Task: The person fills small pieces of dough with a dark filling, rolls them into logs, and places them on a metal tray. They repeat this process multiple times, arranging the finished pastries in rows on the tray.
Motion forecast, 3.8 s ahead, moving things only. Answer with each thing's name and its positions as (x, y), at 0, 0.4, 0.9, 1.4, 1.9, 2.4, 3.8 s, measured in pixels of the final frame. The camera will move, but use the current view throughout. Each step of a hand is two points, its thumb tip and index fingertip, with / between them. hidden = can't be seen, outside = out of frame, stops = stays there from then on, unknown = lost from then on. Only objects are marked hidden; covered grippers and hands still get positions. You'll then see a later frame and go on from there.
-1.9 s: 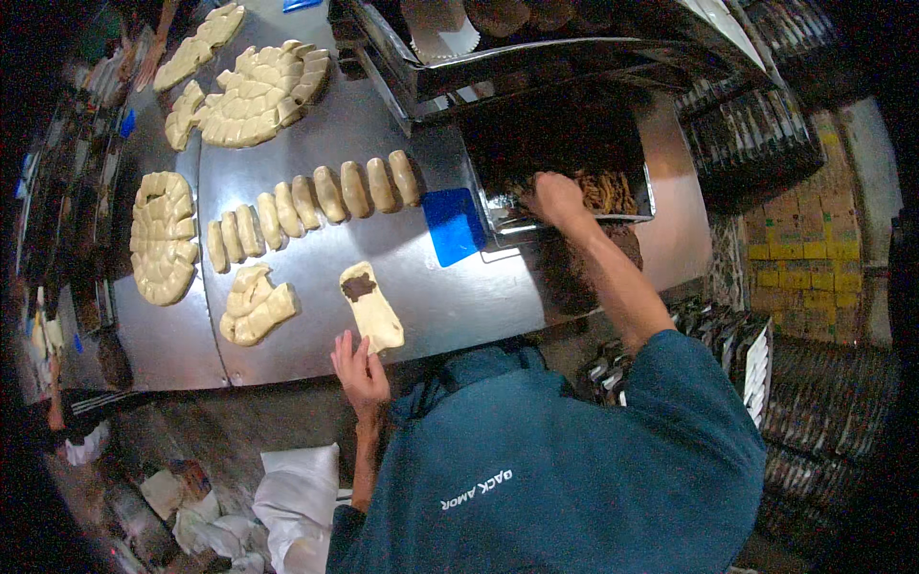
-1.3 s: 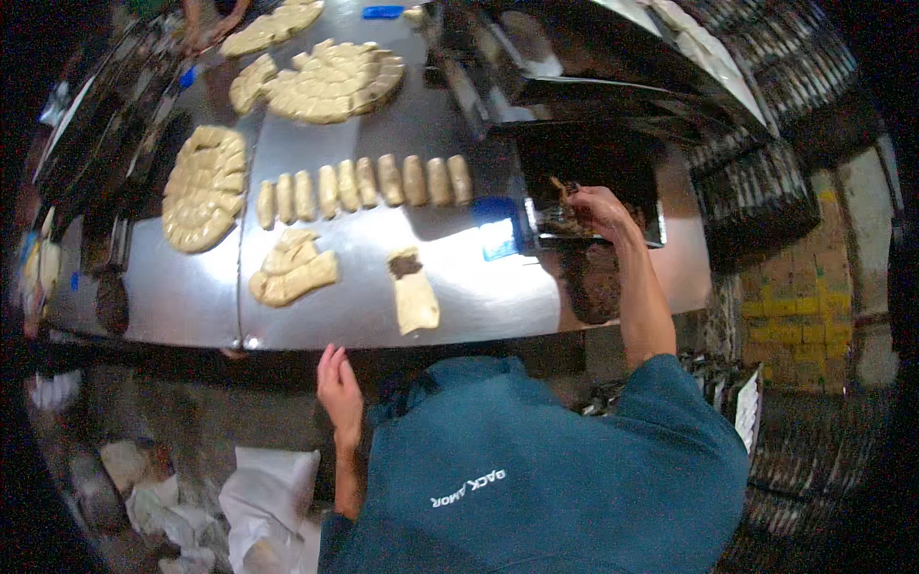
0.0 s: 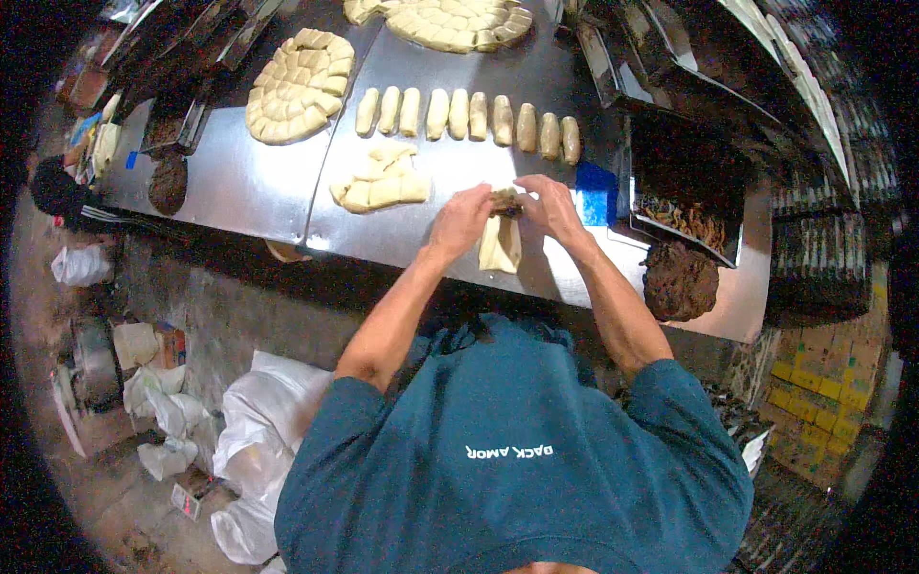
filled dough roll: (501, 232) (500, 245) (499, 232) (501, 239) (498, 245) (500, 253) (490, 216)
left hand: (491, 205)/(490, 188) (491, 217)/(495, 201) (489, 263)/(498, 247) (489, 278)/(496, 264) (487, 279)/(494, 265) (483, 292)/(489, 284) (456, 249)/(451, 236)
right hand: (516, 198)/(512, 186) (510, 219)/(502, 199) (506, 260)/(503, 240) (508, 275)/(506, 253) (504, 278)/(503, 253) (505, 294)/(504, 266) (495, 195)/(499, 172)

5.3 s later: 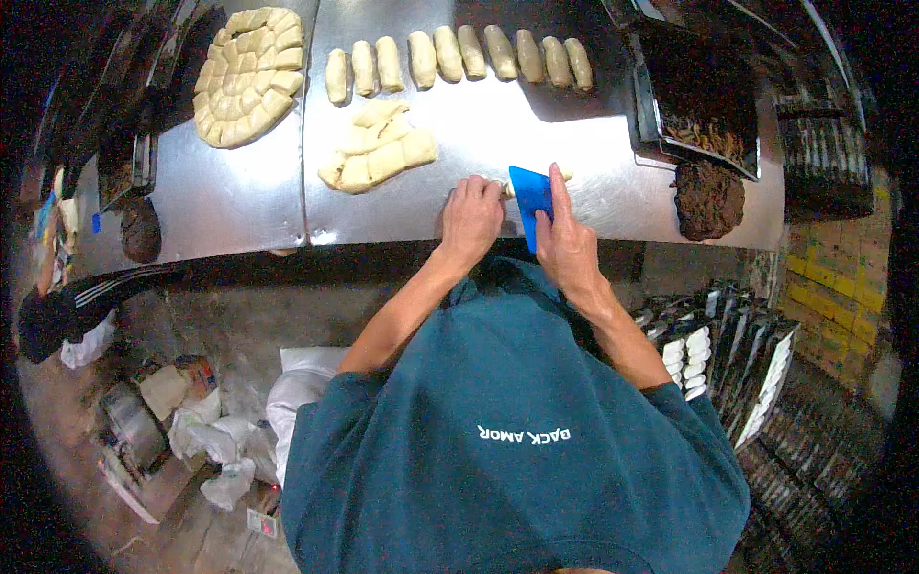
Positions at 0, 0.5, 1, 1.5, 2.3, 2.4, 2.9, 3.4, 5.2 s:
filled dough roll: (510, 188) (537, 185) stops
blue plastic dough scraper: (531, 201) (524, 226) (645, 187) (555, 48) (526, 27) (535, 31) (463, 32) (455, 40) (399, 40)
left hand: (496, 204)/(496, 185) (489, 194)/(486, 188) (622, 114)/(618, 77) (408, 221)/(408, 208) (431, 350)/(432, 350) (432, 347)/(432, 349) (430, 344)/(429, 341) (394, 331)/(395, 329) (404, 330)/(407, 331)
right hand: (539, 216)/(561, 166) (543, 235)/(555, 189) (650, 190)/(674, 162) (582, 57)/(577, 49) (545, 30)/(546, 22) (545, 27)/(546, 18) (493, 32)/(494, 25) (475, 34)/(476, 25) (412, 35)/(417, 24)

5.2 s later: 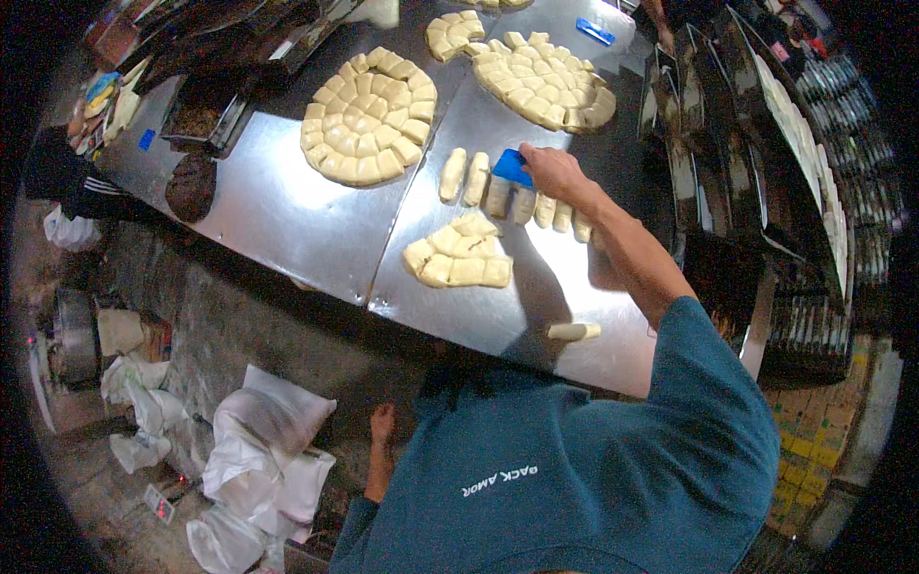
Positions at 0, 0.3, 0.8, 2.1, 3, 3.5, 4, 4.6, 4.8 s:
filled dough roll: (573, 331) (573, 331) (573, 331) (573, 331) (573, 331) (573, 331) (573, 331) (550, 330) (561, 321)
blue plastic dough scraper: (513, 168) (511, 151) (449, 167) (589, 228) (578, 322) (589, 320) (619, 309) (622, 300) (622, 300)
left hand: (393, 407)/(394, 408) (386, 411)/(382, 409) (392, 407)/(388, 404) (375, 390)/(373, 393) (533, 335)/(531, 324) (528, 337)/(526, 316) (526, 331)/(520, 316) (528, 333)/(518, 320) (521, 311)/(517, 298)
right hand: (524, 168)/(532, 159) (523, 149)/(530, 141) (467, 176)/(466, 164) (595, 229)/(614, 218) (583, 336)/(594, 335) (595, 335)/(604, 333) (628, 306)/(639, 305) (555, 337)/(548, 317) (562, 332)/(562, 311)

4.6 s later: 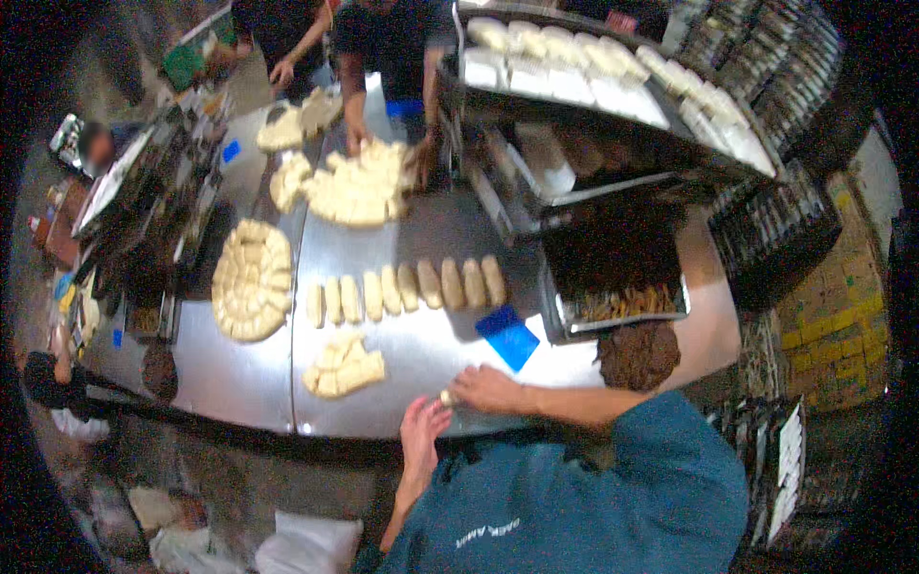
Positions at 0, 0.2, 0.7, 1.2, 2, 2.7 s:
filled dough roll: (451, 396) (460, 383) (649, 165) (626, 102) (638, 102) (655, 102)
filled dough roll: (494, 280) (494, 280) (494, 280) (494, 280) (494, 271) (614, 162)
left hand: (428, 407)/(424, 398) (411, 392)/(410, 381) (389, 385)/(389, 376) (418, 426)/(418, 420) (364, 428)/(365, 419) (369, 406)/(370, 399)
right hand: (465, 399)/(450, 384) (470, 391)/(464, 373) (648, 156)/(633, 145) (634, 117)/(637, 108) (490, 284)/(485, 267) (609, 153)/(600, 126)

